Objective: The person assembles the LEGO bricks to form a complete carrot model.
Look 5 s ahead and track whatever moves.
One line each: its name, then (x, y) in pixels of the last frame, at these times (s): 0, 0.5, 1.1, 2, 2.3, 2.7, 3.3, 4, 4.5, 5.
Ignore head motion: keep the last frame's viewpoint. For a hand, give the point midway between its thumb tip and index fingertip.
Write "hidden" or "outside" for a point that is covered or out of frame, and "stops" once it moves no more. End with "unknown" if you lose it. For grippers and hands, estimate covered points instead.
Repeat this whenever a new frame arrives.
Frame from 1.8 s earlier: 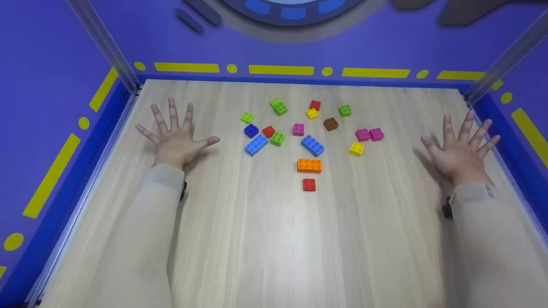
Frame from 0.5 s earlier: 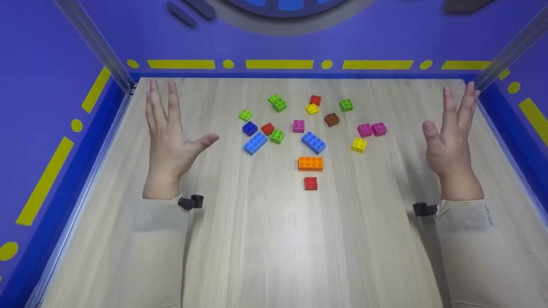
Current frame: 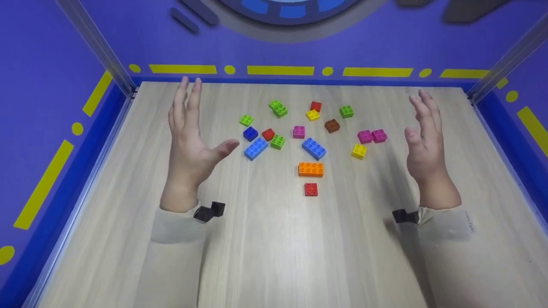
long orange brick: (311, 169) (311, 169) (311, 169) (310, 169) (311, 168) (310, 167) (316, 164) (311, 175) (309, 180) (309, 182)
left hand: (221, 113) (251, 124) (284, 154) (307, 187) (311, 191) (312, 192) (308, 186) (306, 178) (307, 185) (306, 187)
right hand: (410, 114) (377, 126) (348, 141) (321, 171) (322, 171) (322, 171) (325, 167) (321, 177) (319, 183) (319, 186)

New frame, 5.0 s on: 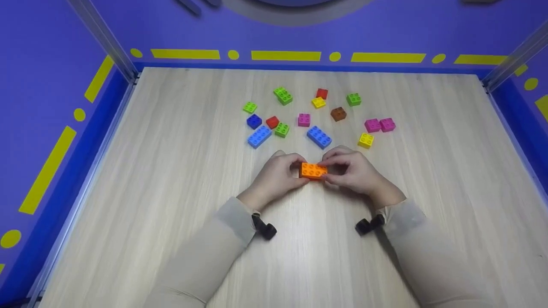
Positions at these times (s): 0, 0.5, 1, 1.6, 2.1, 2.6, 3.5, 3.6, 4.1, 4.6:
long light blue brick: (259, 136) (259, 136) (259, 136) (259, 136) (259, 135) (259, 136) (281, 147) (284, 150) (296, 161) (299, 163)
left hand: (311, 177) (312, 175) (312, 172) (281, 141) (259, 137) (263, 140) (285, 151) (288, 154) (299, 165) (302, 167)

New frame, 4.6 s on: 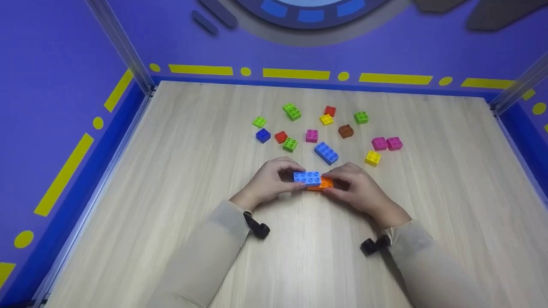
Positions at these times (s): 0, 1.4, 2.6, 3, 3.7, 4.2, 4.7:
right hand: (325, 187) (325, 187) (325, 186) (325, 186) (335, 165) (341, 169) (341, 165)

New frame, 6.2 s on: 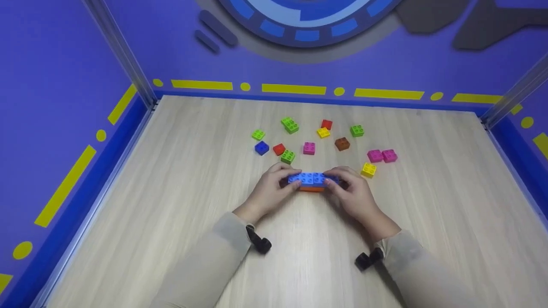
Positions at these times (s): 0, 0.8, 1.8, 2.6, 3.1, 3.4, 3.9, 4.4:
green square brick: (288, 157) (288, 157) (288, 157) (287, 156) (286, 156) (287, 152) (290, 165) (293, 173)
left hand: (303, 180) (303, 179) (305, 181) (292, 159) (292, 158) (291, 157) (294, 168) (296, 176)

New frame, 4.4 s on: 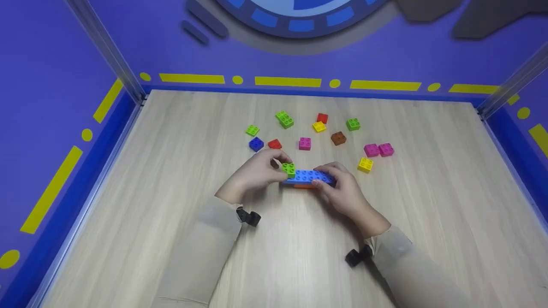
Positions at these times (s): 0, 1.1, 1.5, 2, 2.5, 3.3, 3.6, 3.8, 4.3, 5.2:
long orange brick: (307, 186) (306, 186) (307, 186) (306, 184) (304, 175) (305, 175) (305, 175) (306, 175) (311, 178) (312, 179)
long light blue brick: (298, 177) (298, 177) (298, 177) (298, 174) (295, 166) (295, 165) (296, 165) (297, 166) (302, 169) (303, 170)
long light blue brick: (321, 177) (320, 177) (320, 177) (320, 176) (317, 166) (317, 166) (318, 165) (319, 166) (324, 170) (323, 170)
yellow square brick: (366, 164) (366, 164) (366, 164) (366, 164) (363, 164) (363, 163) (359, 160) (355, 161) (342, 163) (334, 165)
right hand: (316, 179) (316, 178) (326, 170) (374, 156) (367, 171) (365, 168) (363, 164) (358, 165) (346, 167) (336, 168)

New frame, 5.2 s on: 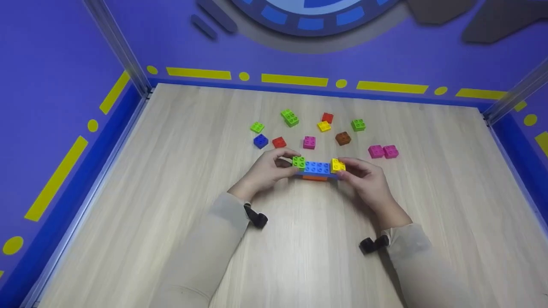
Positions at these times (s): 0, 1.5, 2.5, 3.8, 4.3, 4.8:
dark blue square brick: (260, 141) (260, 141) (261, 140) (276, 141) (297, 146) (311, 158)
left hand: (303, 167) (301, 164) (264, 143) (280, 144) (299, 149) (313, 161)

